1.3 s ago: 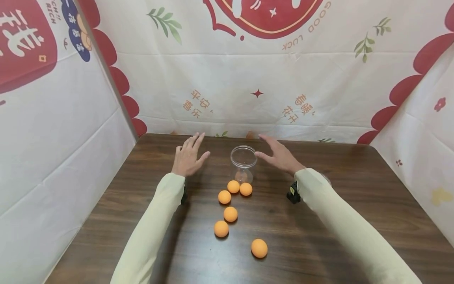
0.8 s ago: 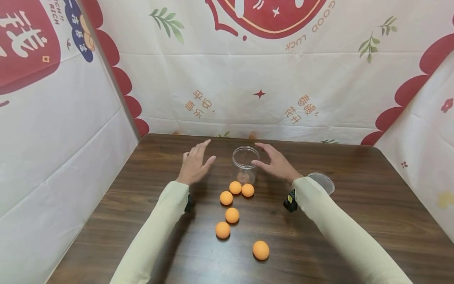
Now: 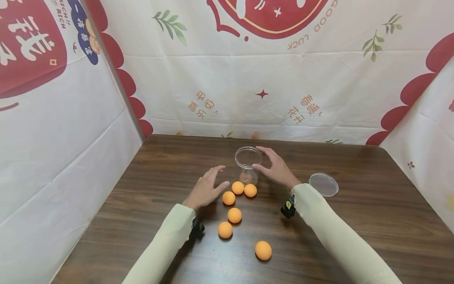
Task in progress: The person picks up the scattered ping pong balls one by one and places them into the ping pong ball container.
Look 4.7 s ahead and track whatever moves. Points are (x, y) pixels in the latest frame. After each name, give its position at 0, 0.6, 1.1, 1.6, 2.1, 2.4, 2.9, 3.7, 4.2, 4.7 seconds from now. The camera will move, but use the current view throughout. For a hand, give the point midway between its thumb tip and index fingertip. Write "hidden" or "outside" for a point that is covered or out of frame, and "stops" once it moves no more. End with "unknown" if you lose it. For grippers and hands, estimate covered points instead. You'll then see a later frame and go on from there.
orange ping pong ball: (228, 198) (228, 198) (228, 198) (230, 198) (229, 201) (225, 187) (226, 162) (243, 141) (244, 146) (244, 148)
left hand: (234, 174) (236, 186) (238, 192) (239, 198) (239, 201) (235, 188) (233, 164) (250, 144) (251, 150) (252, 153)

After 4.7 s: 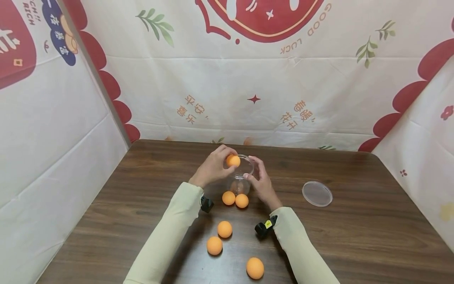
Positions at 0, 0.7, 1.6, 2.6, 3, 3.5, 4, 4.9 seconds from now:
orange ping pong ball: (233, 161) (233, 163) (238, 190) stops
left hand: (243, 161) (243, 162) (241, 163) (230, 169) (233, 178) (236, 191) (238, 197) (240, 199)

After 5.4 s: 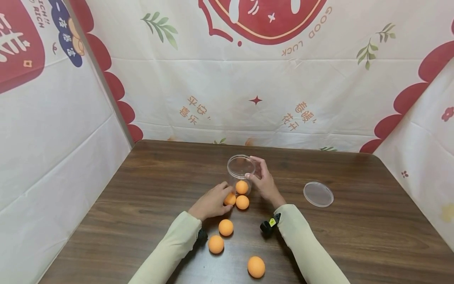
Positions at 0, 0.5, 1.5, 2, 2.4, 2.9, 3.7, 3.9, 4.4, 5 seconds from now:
orange ping pong ball: (230, 200) (229, 197) (221, 172) (227, 159) (233, 154) (235, 154) (238, 162) stops
left hand: (242, 200) (240, 198) (232, 173) (238, 160) (244, 155) (246, 155) (248, 163) stops

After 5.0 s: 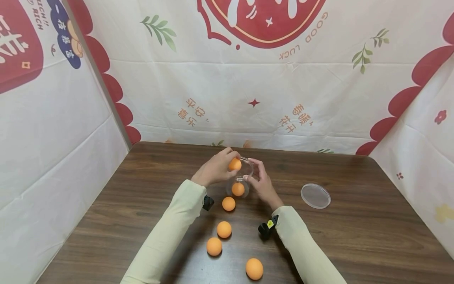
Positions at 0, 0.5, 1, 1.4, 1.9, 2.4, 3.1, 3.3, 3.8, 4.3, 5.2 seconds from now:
orange ping pong ball: (235, 165) (234, 180) stops
left hand: (245, 166) (245, 166) (245, 167) (243, 166) (239, 166) (235, 175) (235, 183) (237, 187) (239, 194) (240, 201) (239, 205)

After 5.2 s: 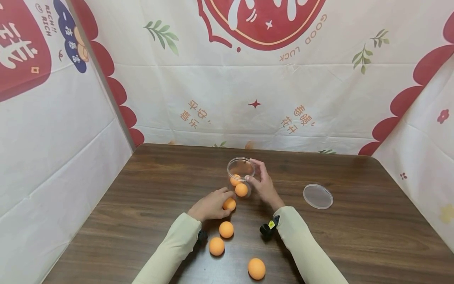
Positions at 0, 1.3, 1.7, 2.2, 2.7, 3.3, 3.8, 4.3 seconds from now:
orange ping pong ball: (229, 204) (226, 192) (225, 188) (225, 182) (226, 178) (229, 171) (234, 166) (235, 165)
left hand: (241, 205) (237, 193) (236, 189) (236, 184) (237, 179) (240, 171) (244, 166) (246, 167)

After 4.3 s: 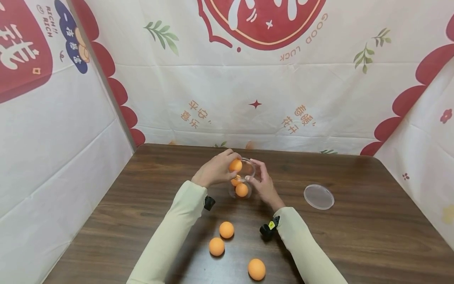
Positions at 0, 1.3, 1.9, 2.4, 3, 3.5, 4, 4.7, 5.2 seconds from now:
orange ping pong ball: (236, 166) (237, 171) (245, 177) stops

